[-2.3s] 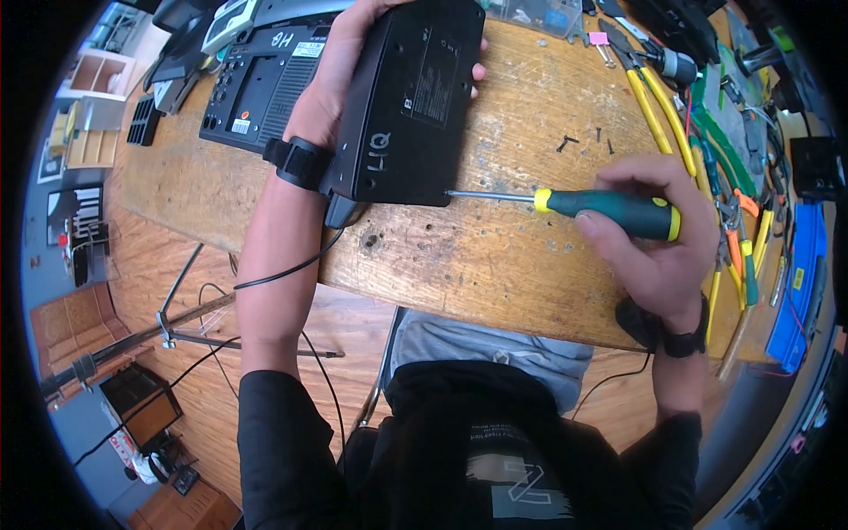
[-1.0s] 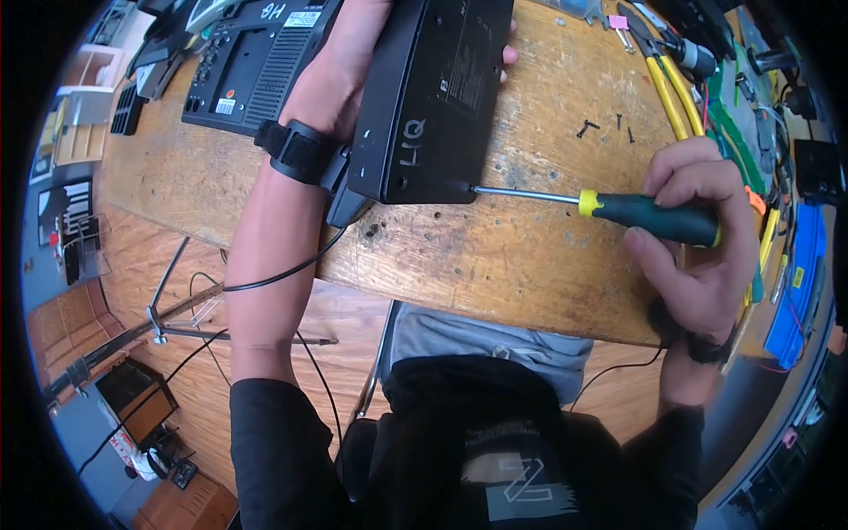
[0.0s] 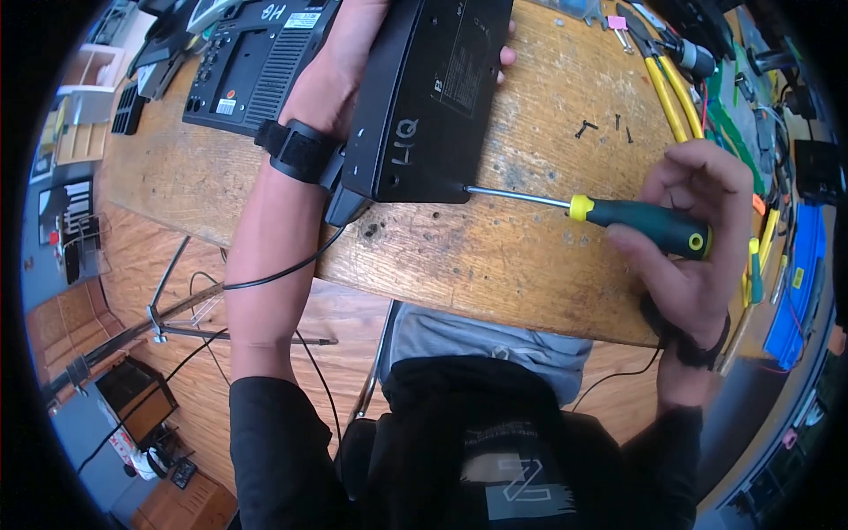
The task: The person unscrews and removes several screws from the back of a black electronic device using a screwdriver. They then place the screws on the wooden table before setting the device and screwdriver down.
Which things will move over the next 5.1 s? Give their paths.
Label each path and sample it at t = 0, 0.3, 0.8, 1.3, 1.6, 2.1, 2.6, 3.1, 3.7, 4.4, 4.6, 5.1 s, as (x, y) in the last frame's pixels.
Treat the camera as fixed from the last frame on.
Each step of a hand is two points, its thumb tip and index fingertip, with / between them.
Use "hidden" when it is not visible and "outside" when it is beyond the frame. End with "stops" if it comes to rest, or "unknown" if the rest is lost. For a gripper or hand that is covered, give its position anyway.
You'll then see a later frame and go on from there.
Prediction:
black electronic device: (429, 95) (429, 95) (428, 93) (428, 91) (428, 91) (430, 88) (444, 75) (499, 104) (514, 107) (562, 146) (561, 153) (514, 104)
green and yellow screwdriver: (607, 212) (602, 228) (604, 219) (605, 214) (604, 216) (605, 216) (737, 120) (652, 117) (651, 118) (623, 141) (612, 153) (676, 120)
small black screw: (628, 134) (628, 134) (628, 134) (628, 134) (628, 134) (628, 134) (628, 134) (628, 134) (629, 138) (601, 153) hidden hidden
right hand: (607, 245)/(667, 153) (604, 257)/(659, 183) (608, 254)/(658, 175) (610, 252)/(659, 163) (606, 254)/(658, 154) (604, 243)/(645, 146) (737, 124)/(717, 117) (630, 145)/(646, 146) (634, 145)/(643, 151) (611, 170)/(631, 164) (605, 171)/(617, 159) (661, 146)/(676, 119)

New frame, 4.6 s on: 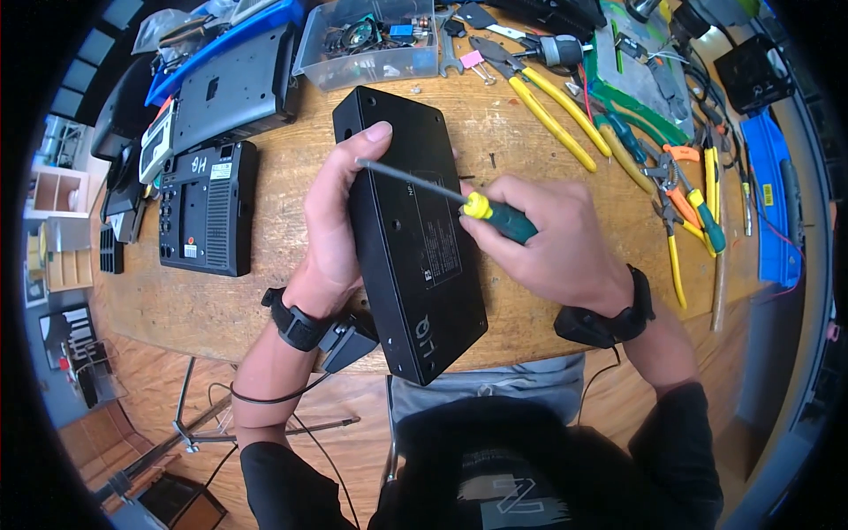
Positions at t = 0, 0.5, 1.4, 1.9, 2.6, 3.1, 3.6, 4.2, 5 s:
black electronic device: (412, 233) (358, 215) (339, 206) stops
green and yellow screwdriver: (472, 204) (517, 144) (513, 181) (502, 185) stops
left hand: (368, 120)/(438, 139) (319, 99)/(398, 120) (316, 104)/(385, 125) (319, 105)/(386, 125) (321, 105)/(389, 125) (317, 105)/(388, 120) (323, 105)/(389, 128) stops
right hand: (471, 222)/(478, 206) (510, 177)/(518, 143) (529, 202)/(543, 152) (524, 201)/(533, 159) (515, 196)/(529, 149) (523, 197)/(528, 146) (524, 181)/(533, 120) (526, 197)/(533, 128) (536, 189)/(541, 129)

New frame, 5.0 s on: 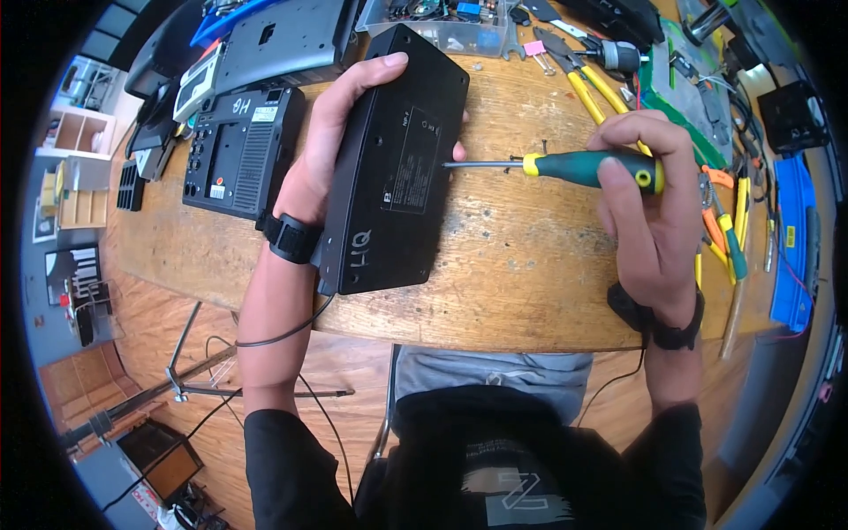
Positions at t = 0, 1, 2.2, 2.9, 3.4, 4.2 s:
black electronic device: (395, 160) (394, 161) (401, 165) (457, 206) (464, 219) (390, 174)
green and yellow screwdriver: (562, 166) (563, 165) (556, 117) (604, 101) (588, 133) (585, 116)
left hand: (398, 53)/(456, 91) (396, 55)/(457, 94) (408, 55)/(458, 92) (457, 85)/(522, 131) (445, 84)/(537, 138) (398, 65)/(460, 114)
right hand: (597, 175)/(609, 119) (583, 168)/(605, 121) (548, 150)/(554, 136) (557, 131)/(566, 123) (548, 146)/(558, 135) (599, 140)/(602, 107)

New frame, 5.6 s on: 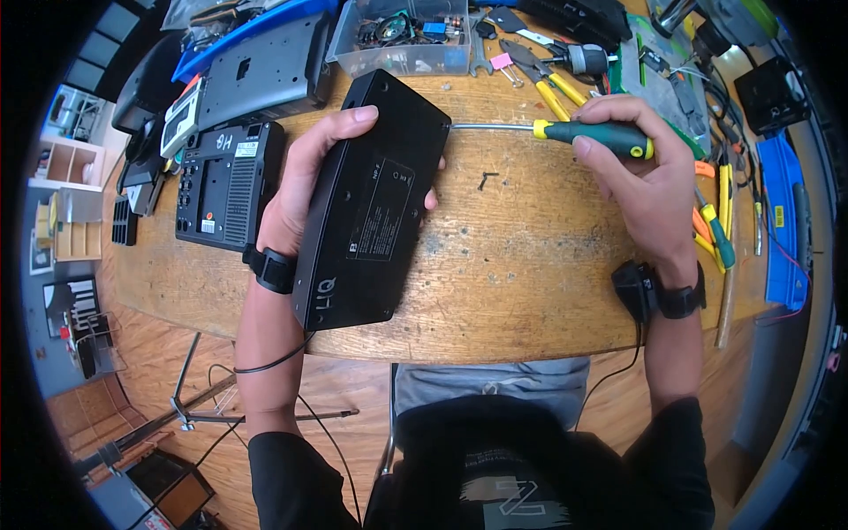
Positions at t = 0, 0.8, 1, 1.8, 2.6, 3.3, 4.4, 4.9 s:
green and yellow screwdriver: (563, 131) (556, 129) (558, 126) (552, 129) (551, 129) (551, 136) (504, 140) (495, 141)
right hand: (578, 144)/(583, 122) (575, 144)/(587, 116) (575, 130)/(583, 114) (577, 123)/(577, 101) (578, 124)/(576, 111) (571, 135)/(568, 129) (495, 183)/(506, 164) (491, 178)/(501, 175)

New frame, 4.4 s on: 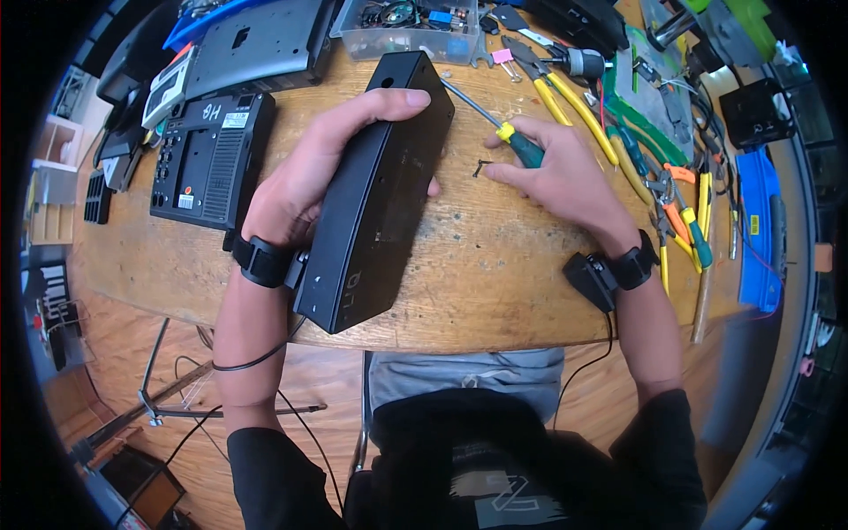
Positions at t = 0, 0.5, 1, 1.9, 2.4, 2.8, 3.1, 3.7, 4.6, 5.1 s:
black electronic device: (378, 192) (378, 192) (398, 205) (455, 253) (454, 250) (449, 249) (439, 235) (354, 185) (356, 202) (461, 350)
green and yellow screwdriver: (504, 130) (495, 130) (538, 109) (548, 127) (531, 140) (541, 130) (534, 125) (565, 214) (512, 232) (590, 232)
small black screw: (486, 162) (480, 160) (513, 138) (521, 156) (533, 192) (540, 220) (545, 240) (545, 240) (499, 286) (546, 302)
left hand: (407, 94)/(434, 134) (410, 95)/(435, 136) (440, 116)/(461, 148) (513, 177)/(524, 180) (513, 174)/(517, 185) (504, 175)/(510, 184) (483, 162)/(500, 190) (334, 52)/(446, 90) (346, 70)/(426, 106) (464, 295)/(493, 261)
right hand: (491, 171)/(502, 154) (489, 166)/(497, 164) (522, 133)/(514, 133) (531, 162)/(516, 149) (511, 178)/(517, 158) (525, 165)/(529, 157) (524, 148)/(530, 156) (526, 250)/(543, 246) (505, 267)/(515, 261) (552, 269)/(543, 260)

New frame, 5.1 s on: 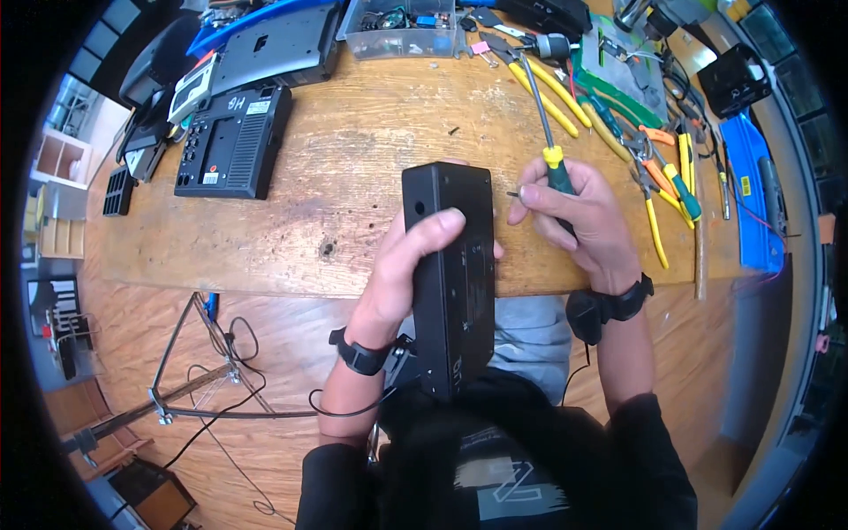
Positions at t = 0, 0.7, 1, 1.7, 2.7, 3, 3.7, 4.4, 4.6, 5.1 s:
black electronic device: (452, 272) (459, 270) (458, 264) (462, 261) (471, 260) (472, 258) (470, 257) (468, 260) stops
green and yellow screwdriver: (553, 155) (521, 138) (513, 140) (519, 140) (606, 215) (602, 198) (598, 203) (597, 204) (598, 202) (599, 209)
small black screw: (513, 193) (472, 176) (465, 167) (475, 179) (481, 174) stops
left hand: (447, 208)/(476, 195) (482, 241)/(482, 180) (481, 240)/(484, 184) (478, 246)/(477, 176) (477, 235)/(473, 172) (479, 235)/(474, 172) (477, 231)/(474, 175) (476, 237)/(472, 175) (478, 236)/(473, 175) (482, 232)/(479, 173)
right hand: (524, 188)/(518, 187) (492, 186)/(475, 182) (478, 188)/(478, 190) (495, 178)/(501, 177) (633, 249)/(643, 212) (627, 235)/(638, 196) (622, 239)/(635, 200) (621, 240)/(636, 201) (622, 237)/(636, 195) (610, 241)/(620, 189)

